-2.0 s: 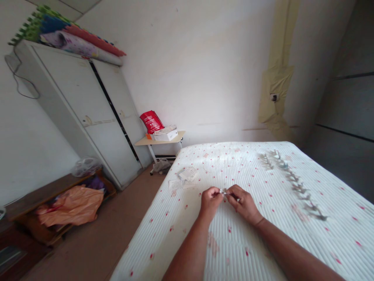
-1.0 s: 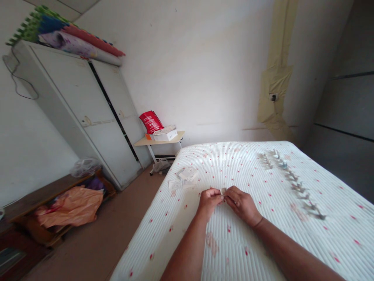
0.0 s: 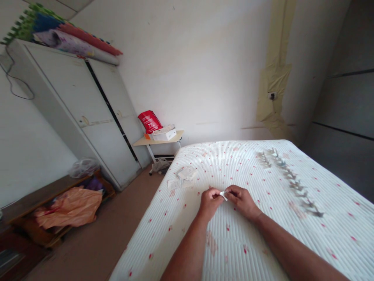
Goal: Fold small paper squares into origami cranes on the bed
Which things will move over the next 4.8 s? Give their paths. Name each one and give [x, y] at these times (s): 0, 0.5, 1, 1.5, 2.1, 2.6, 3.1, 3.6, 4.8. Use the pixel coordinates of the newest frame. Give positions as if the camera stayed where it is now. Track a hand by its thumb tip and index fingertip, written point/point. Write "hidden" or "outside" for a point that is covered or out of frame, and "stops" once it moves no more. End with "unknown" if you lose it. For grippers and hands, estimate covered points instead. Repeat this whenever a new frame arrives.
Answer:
small folded white paper: [223, 195] [224, 197] [224, 196] [227, 196] [227, 201] [227, 205] [227, 201] [228, 198] [230, 196]
left hand: [223, 197]/[223, 199] [223, 198]/[225, 199] [223, 199]/[225, 201] [227, 198]/[229, 199] [222, 202]/[226, 199] [223, 207]/[228, 205] [224, 204]/[228, 201] [220, 199]/[223, 198] [226, 200]/[228, 197]
right hand: [226, 193]/[226, 197] [225, 194]/[225, 197] [226, 194]/[228, 198] [235, 199]/[229, 198] [233, 204]/[231, 208] [232, 206]/[230, 211] [233, 202]/[232, 207] [236, 197]/[234, 200] [237, 194]/[236, 199]

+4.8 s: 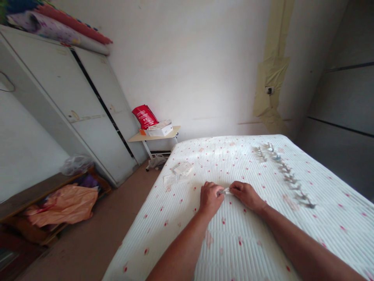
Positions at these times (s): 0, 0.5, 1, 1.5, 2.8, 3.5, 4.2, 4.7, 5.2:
small folded white paper: [226, 190] [227, 193] [226, 200] stops
left hand: [222, 195]/[224, 191] [222, 194]/[224, 196] [222, 203]/[225, 202] [220, 201]/[227, 198] [219, 200]/[227, 199] [221, 204]/[227, 204] [225, 205]/[228, 206] [225, 205]/[229, 204] [220, 203]/[228, 202]
right hand: [232, 189]/[232, 193] [232, 192]/[231, 195] [231, 200]/[229, 204] [231, 199]/[230, 204] [231, 198]/[229, 199] [238, 194]/[235, 194] [232, 195]/[233, 195] [233, 195]/[233, 194] [233, 200]/[228, 202]

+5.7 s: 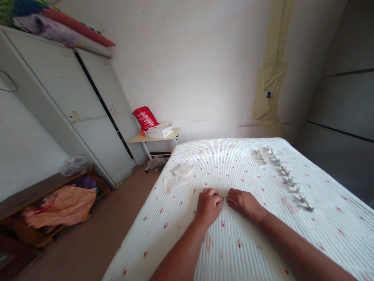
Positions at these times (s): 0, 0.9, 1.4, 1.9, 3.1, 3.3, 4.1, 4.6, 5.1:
right hand: [230, 201]/[229, 206] [226, 198]/[228, 203] [225, 196]/[226, 197] [227, 200]/[226, 206] [228, 201]/[227, 205] [228, 202]/[226, 204] stops

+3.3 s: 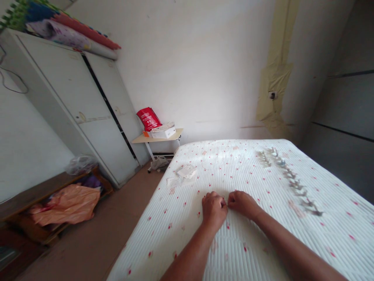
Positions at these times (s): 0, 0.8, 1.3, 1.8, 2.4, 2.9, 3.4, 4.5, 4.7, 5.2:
right hand: [232, 203]/[230, 206] [232, 205]/[231, 203] [231, 204]/[230, 204] [232, 205]/[230, 203] [233, 205]/[230, 203] [234, 205]/[230, 204] [235, 205]/[230, 204] [237, 204]/[223, 196] [237, 205]/[223, 199] [236, 204]/[226, 202]

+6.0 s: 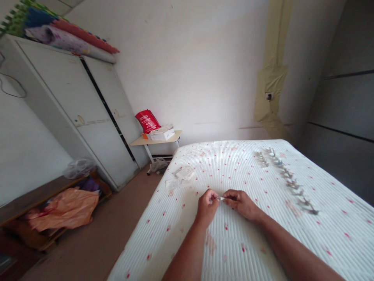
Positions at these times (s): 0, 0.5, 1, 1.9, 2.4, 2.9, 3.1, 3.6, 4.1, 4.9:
left hand: [216, 200]/[217, 200] [218, 203]/[219, 197] [219, 202]/[219, 197] [219, 203]/[219, 190] [217, 202]/[219, 195] stops
right hand: [224, 200]/[224, 202] [223, 200]/[227, 201] [222, 200]/[226, 202] [226, 199]/[220, 192] [227, 197]/[224, 191] stops

